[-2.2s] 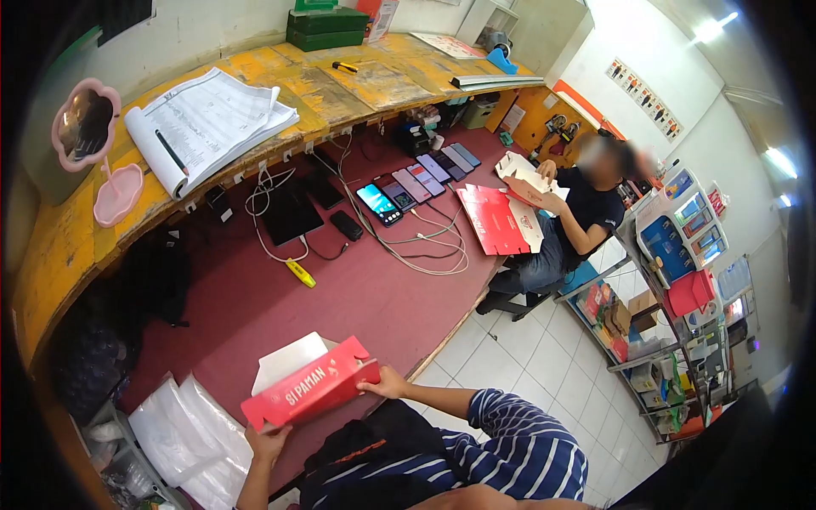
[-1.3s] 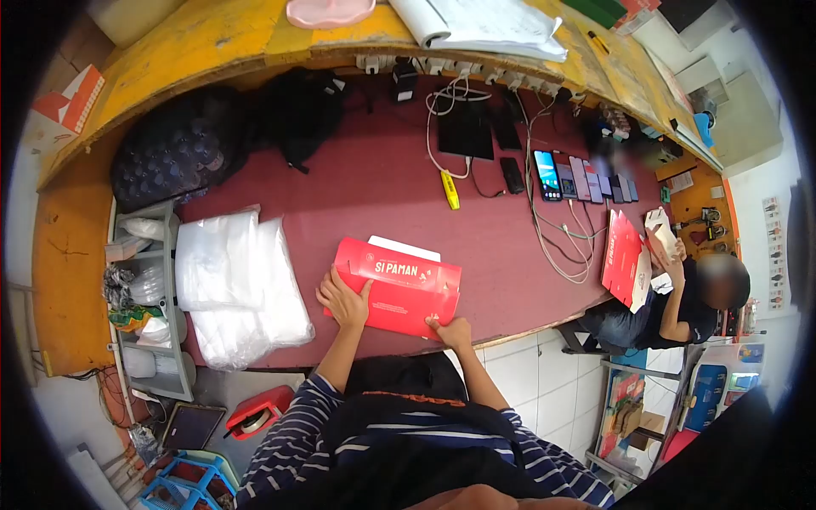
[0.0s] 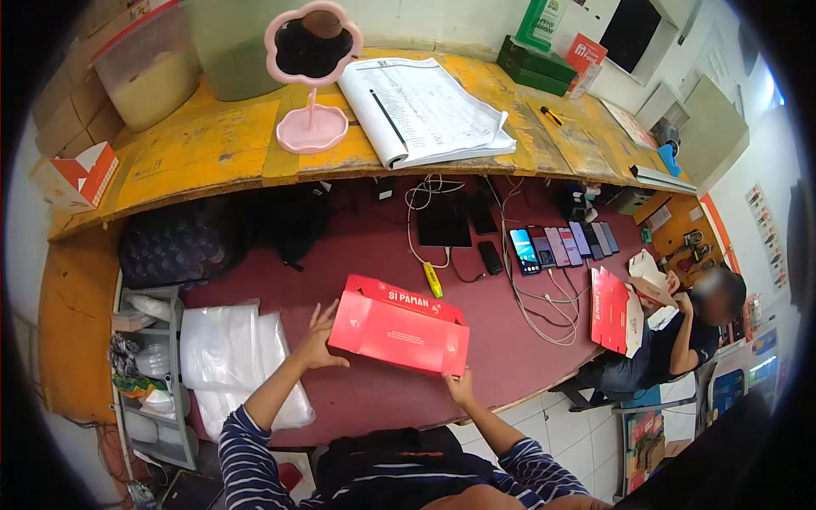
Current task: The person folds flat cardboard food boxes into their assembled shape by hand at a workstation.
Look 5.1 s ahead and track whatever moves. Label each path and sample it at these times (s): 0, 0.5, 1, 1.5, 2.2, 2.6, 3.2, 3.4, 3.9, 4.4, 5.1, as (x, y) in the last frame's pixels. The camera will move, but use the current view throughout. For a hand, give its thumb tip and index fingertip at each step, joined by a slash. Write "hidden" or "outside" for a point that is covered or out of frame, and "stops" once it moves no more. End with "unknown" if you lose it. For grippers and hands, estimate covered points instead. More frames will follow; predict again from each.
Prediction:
stack of flat red-and-white box blanks: (399, 326) (385, 320) (385, 343) (429, 390) (534, 429) stops
red cardboard food box: hidden hidden hidden hidden (509, 368) (463, 361) (460, 383) (461, 392) (511, 378) (439, 367) (430, 357)
left hand: (352, 366)/(353, 323) (357, 345)/(342, 329) (358, 347)/(329, 337) (380, 354)/(361, 336) (452, 390)/(450, 390) (434, 382)/(436, 370) (451, 389)/(426, 358) (426, 388)/(436, 357) (410, 369)/(426, 353) (344, 356)/(393, 353) (419, 382)/(421, 367)
right hand: (438, 372)/(441, 367) (433, 362)/(444, 361) (431, 371)/(451, 364) (467, 386)/(477, 377) (531, 402)/(544, 395) (469, 396)/(449, 393) (479, 385)/(486, 387) (490, 377)/(490, 363) (431, 405)/(447, 382) (506, 368)/(489, 358) (486, 376)/(470, 349)

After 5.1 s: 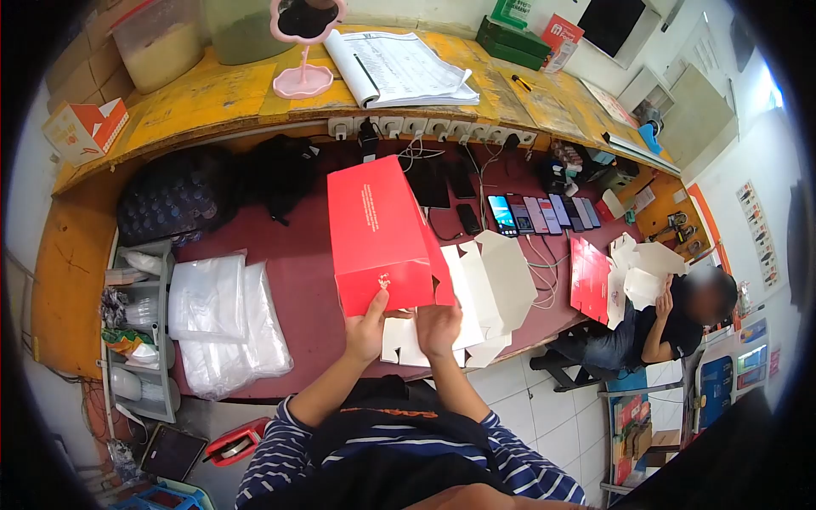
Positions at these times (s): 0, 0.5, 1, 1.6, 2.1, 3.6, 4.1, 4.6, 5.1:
red cardboard food box: (384, 237) (391, 233) (418, 263) (375, 265) (347, 275) (336, 266) stops
red cardboard food box: hidden hidden hidden hidden hidden (459, 268) (443, 289) (475, 286) (447, 321)
left hand: (382, 289)/(385, 276) (380, 291)/(371, 275) (340, 279)/(369, 280) (350, 295)/(346, 311) (405, 348)/(402, 335) (444, 296)/(451, 291) (448, 310)/(444, 294) (428, 305)/(428, 285) (379, 282)/(396, 281)
right hand: (451, 297)/(436, 272) (444, 282)/(450, 266) (431, 278)/(440, 266) (396, 286)/(400, 274) (308, 294)/(312, 279) (459, 341)/(445, 342) (478, 315)/(482, 315) (487, 322)/(506, 301) (503, 331)/(483, 313)

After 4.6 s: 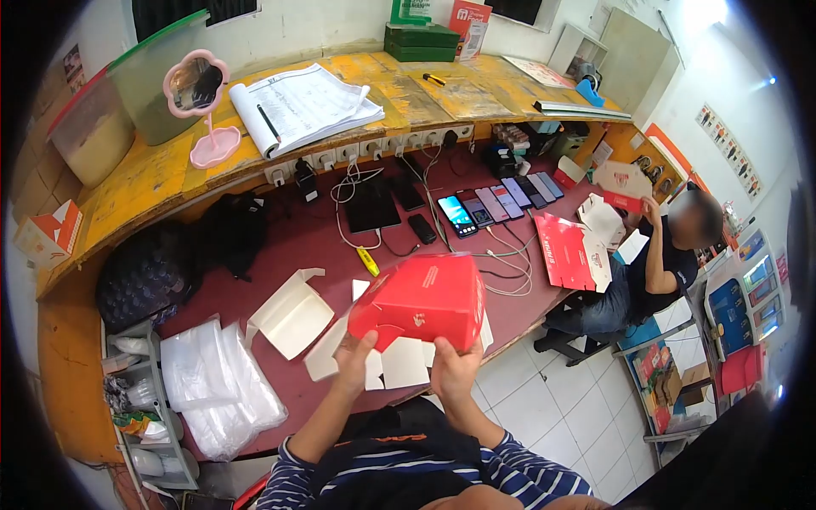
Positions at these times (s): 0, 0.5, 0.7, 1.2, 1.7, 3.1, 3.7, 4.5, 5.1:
red cardboard food box: (416, 303) (406, 341) (396, 332) (405, 332) (397, 310) (360, 311) (362, 300) (367, 301) (332, 307)
left hand: (373, 333)/(373, 313) (326, 321)/(345, 315) (310, 313)/(335, 307) (339, 337)/(356, 326) (405, 354)/(390, 325) (363, 333)/(349, 311) (352, 323)/(335, 305) (357, 334)/(360, 342) (319, 341)/(318, 337)
right hand: (434, 337)/(452, 310) (466, 337)/(443, 323) (462, 326)/(446, 323) (426, 324)/(431, 315) (394, 322)/(405, 310) (397, 317)/(400, 302) (396, 316)/(405, 311) (386, 320)/(391, 299) (330, 368)/(335, 351)

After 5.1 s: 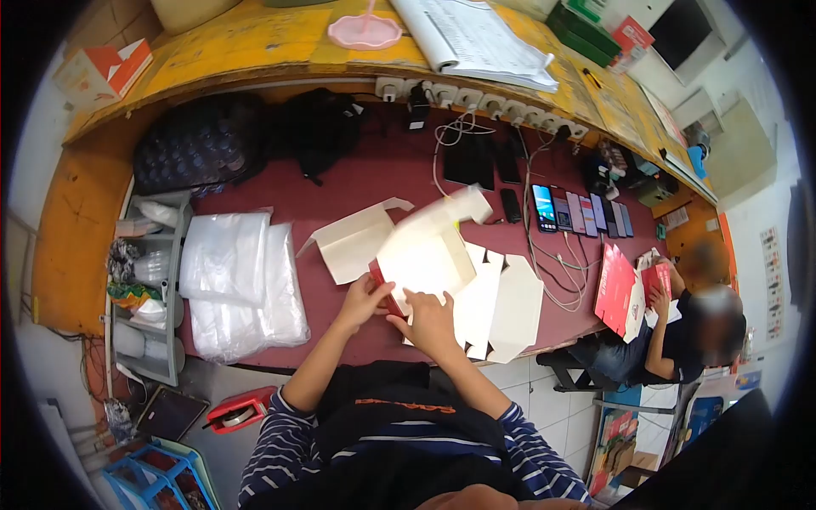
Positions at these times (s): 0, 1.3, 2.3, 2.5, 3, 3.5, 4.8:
red cardboard food box: (427, 255) (360, 239) (362, 259) (367, 257) (336, 235) (327, 227) (327, 227)
left hand: (393, 282)/(389, 277) (337, 296)/(341, 291) (337, 295)/(323, 271) (354, 301)/(341, 267) (332, 280)/(320, 262) (452, 355)/(456, 332) (425, 281)/(482, 277)
right hand: (393, 316)/(405, 299) (352, 286)/(356, 286) (369, 231)/(383, 235) (392, 216)/(401, 223) (420, 213)/(415, 213) (511, 327)/(489, 325) (519, 330)/(531, 310)

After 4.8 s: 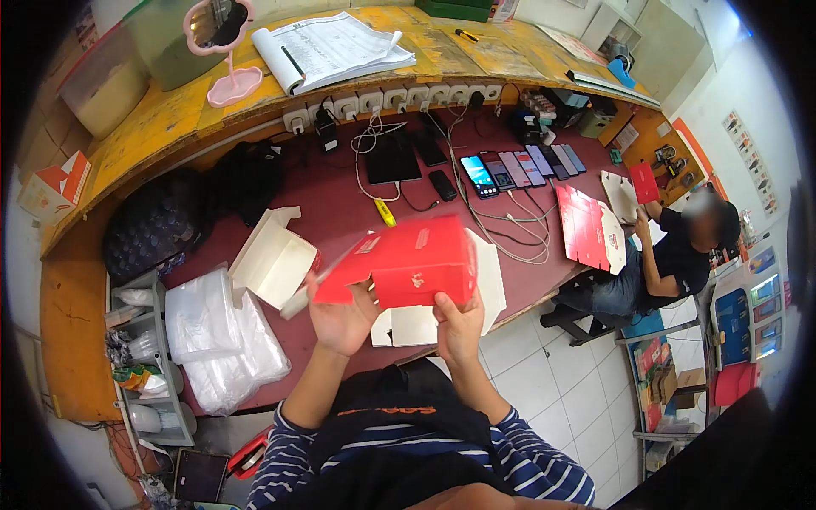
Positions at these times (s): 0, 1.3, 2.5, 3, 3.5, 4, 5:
red cardboard food box: (402, 266) (420, 276) (378, 260) (328, 262) (262, 259) (275, 262) (283, 269)
left hand: (315, 272)/(368, 253) (400, 322)/(407, 304) (360, 294)/(369, 300) (314, 302)/(305, 297) (272, 319)/(270, 311) (279, 320)/(280, 314) (295, 320)/(269, 296)
right hand: (440, 294)/(452, 271) (437, 287)/(443, 277) (402, 296)/(404, 273) (325, 336)/(329, 318) (269, 314)/(272, 306) (290, 313)/(294, 305) (304, 231)/(319, 225)

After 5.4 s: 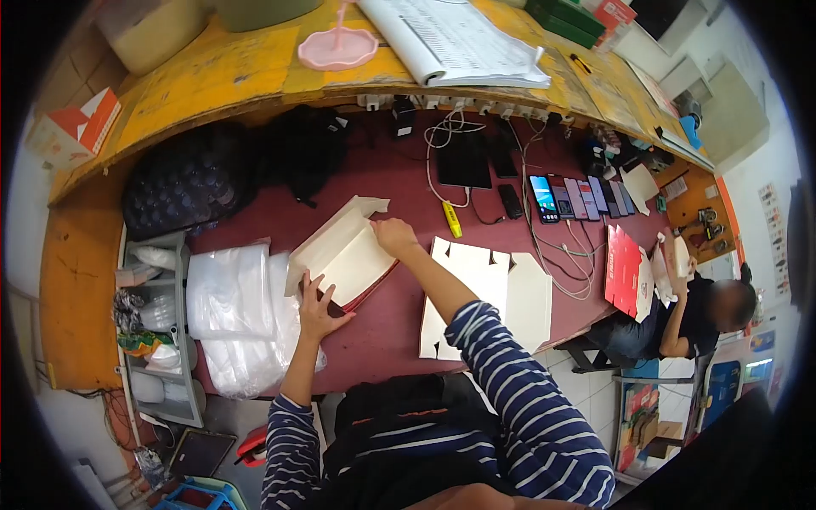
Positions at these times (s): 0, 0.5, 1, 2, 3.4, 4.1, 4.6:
red cardboard food box: hidden hidden (487, 308) (515, 316) (511, 313) (505, 298) (493, 298)
left hand: (353, 312)/(332, 290) (394, 323)/(387, 305) (475, 337)/(467, 337) (455, 315)/(501, 292) (507, 355)/(504, 328) (458, 312)/(479, 307) (480, 332)/(480, 343)
right hand: (371, 223)/(381, 230) (462, 267)/(460, 260) (500, 354)/(479, 368) (544, 339)/(544, 322) (516, 326)/(522, 315) (526, 314)/(533, 307) (506, 331)/(515, 308)

